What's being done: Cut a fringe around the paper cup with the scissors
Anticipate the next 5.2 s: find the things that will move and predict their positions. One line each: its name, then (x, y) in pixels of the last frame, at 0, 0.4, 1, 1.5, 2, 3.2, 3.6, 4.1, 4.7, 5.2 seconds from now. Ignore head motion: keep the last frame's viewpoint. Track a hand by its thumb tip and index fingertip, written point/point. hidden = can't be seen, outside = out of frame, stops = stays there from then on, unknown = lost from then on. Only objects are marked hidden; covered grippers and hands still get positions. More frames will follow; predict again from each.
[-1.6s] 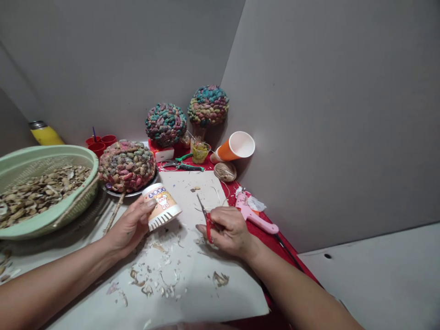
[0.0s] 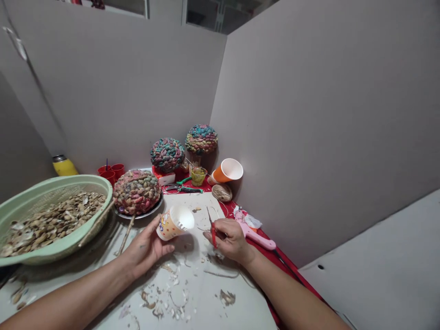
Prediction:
red-handled scissors: (212, 227) (217, 235) (213, 234) (209, 247) (209, 246) (204, 262) (204, 256) stops
left hand: (163, 216)/(172, 216) (163, 221)/(174, 224) (163, 216)/(173, 222) (164, 219)/(173, 223) (166, 221)/(171, 225) (167, 217)/(168, 214) (172, 223)/(174, 217) (172, 224)/(173, 219) stops
right hand: (204, 231)/(220, 241) (209, 240)/(227, 250) (206, 239)/(224, 249) (203, 253)/(220, 259) (203, 253)/(222, 259) (201, 279)/(222, 272) (202, 275)/(221, 276) (201, 270)/(221, 279) (202, 266)/(223, 272) (202, 271)/(223, 272)

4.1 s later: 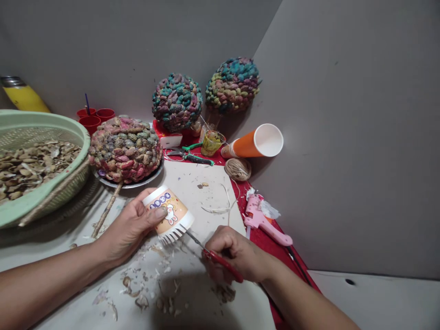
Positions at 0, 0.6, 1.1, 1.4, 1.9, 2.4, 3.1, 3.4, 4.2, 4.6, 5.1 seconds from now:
left hand: (168, 209)/(170, 198) (169, 209)/(169, 196) (170, 214)/(168, 198) (172, 212)/(169, 198) (171, 211)/(171, 195) (166, 203)/(166, 188) (168, 208)/(165, 192) (169, 209)/(166, 193) (168, 212)/(167, 192) (168, 213)/(165, 185) (166, 216)/(162, 185)
right hand: (203, 279)/(223, 280) (205, 275)/(228, 273) (205, 281)/(228, 274) (204, 284)/(229, 271) (205, 282)/(225, 269) (214, 283)/(230, 269) (210, 282)/(227, 269) (208, 282)/(227, 270) (207, 287)/(229, 274) (207, 286)/(230, 274) (212, 285)/(230, 274)

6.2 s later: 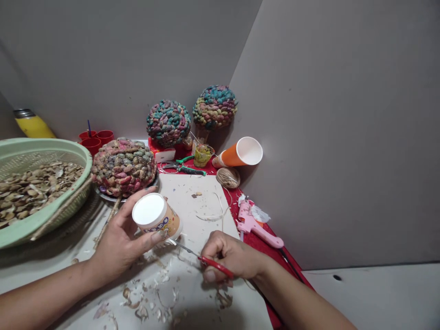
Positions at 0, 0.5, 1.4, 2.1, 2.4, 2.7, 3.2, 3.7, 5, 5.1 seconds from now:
printed paper cup with fringed rim: (157, 218) (159, 221) (156, 224) (156, 228) (157, 229) (157, 229) (158, 230) (157, 228) (159, 219) (159, 219)
red-handled scissors: (202, 259) (202, 261) (194, 257) (190, 256) (187, 256) (187, 255) (187, 255) (188, 255) (206, 259) (206, 258)
left hand: (164, 231)/(154, 191) (164, 226)/(159, 194) (164, 213)/(165, 211) (166, 215)/(167, 212) (166, 215)/(166, 214) (166, 215)/(167, 212) (165, 215)/(166, 215) (160, 213)/(163, 213) (155, 209)/(158, 199) (155, 209)/(158, 198)
right hand: (204, 285)/(223, 280) (205, 287)/(225, 279) (199, 259)/(210, 264) (195, 260)/(204, 261) (195, 261)/(203, 264) (193, 261)/(203, 264) (193, 262)/(203, 265) (195, 261)/(205, 269) (206, 294)/(230, 271) (206, 294)/(229, 271)

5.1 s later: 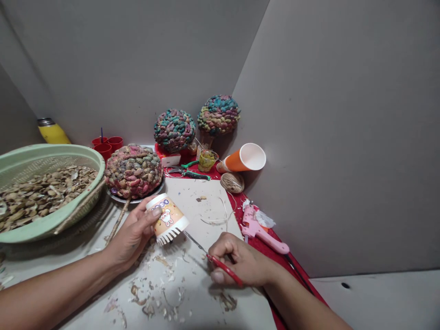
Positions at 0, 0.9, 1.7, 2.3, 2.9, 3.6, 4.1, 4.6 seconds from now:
left hand: (163, 209)/(165, 199) (167, 212)/(165, 199) (169, 215)/(168, 202) (172, 219)/(171, 208) (167, 212)/(168, 201) (170, 214)/(169, 204) (169, 215)/(170, 204) (170, 217)/(170, 201)
right hand: (210, 290)/(234, 272) (208, 279)/(231, 276) (207, 278)/(229, 278) (199, 281)/(229, 273) (202, 290)/(229, 273) (202, 283)/(231, 271) (204, 280)/(229, 278) (204, 281)/(228, 280)

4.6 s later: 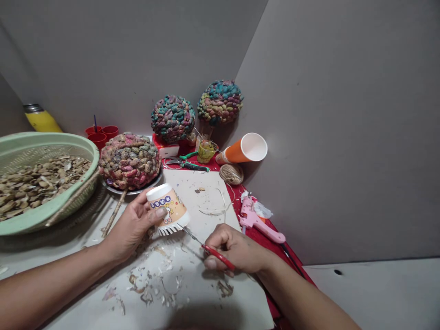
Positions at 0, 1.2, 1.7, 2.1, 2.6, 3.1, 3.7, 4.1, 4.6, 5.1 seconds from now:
red-handled scissors: (206, 247) (209, 247) (212, 258) (204, 242) (198, 244) (196, 244) (206, 256) (208, 249) stops
left hand: (168, 208)/(167, 192) (171, 217)/(161, 188) (167, 209)/(167, 195) (166, 203)/(167, 197) (171, 210)/(170, 203) (172, 210)/(171, 205) (160, 198)/(163, 191) (161, 202)/(165, 189) (165, 204)/(164, 189) (166, 206)/(166, 190)
right hand: (202, 271)/(226, 269) (215, 267)/(230, 269) (213, 290)/(236, 274) (206, 249)/(220, 256) (202, 248)/(214, 254) (200, 248)/(212, 255) (205, 281)/(231, 268) (203, 276)/(230, 262) (203, 279)/(232, 263) (204, 274)/(233, 263)

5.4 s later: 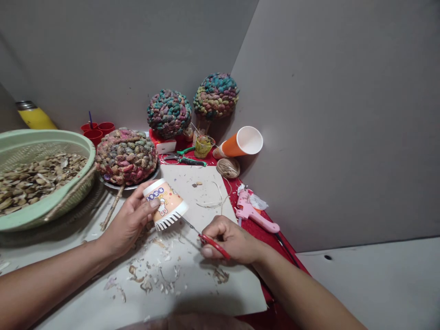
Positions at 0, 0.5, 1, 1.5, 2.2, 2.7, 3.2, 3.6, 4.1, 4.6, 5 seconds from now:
left hand: (162, 199)/(162, 184) (163, 201)/(162, 184) (163, 204)/(162, 186) (158, 198)/(159, 186) (158, 197)/(158, 184) (162, 200)/(159, 184) (162, 200)/(159, 184) (163, 201)/(160, 185) (161, 201)/(160, 184) (162, 203)/(158, 182) (163, 208)/(159, 181)
right hand: (198, 257)/(225, 254) (198, 266)/(225, 255) (195, 266)/(224, 254) (198, 273)/(225, 257) (201, 271)/(225, 255) (197, 268)/(223, 254) (197, 268)/(223, 255) (198, 268)/(224, 255) (197, 264)/(223, 257) (201, 261)/(221, 261) (207, 264)/(219, 267)

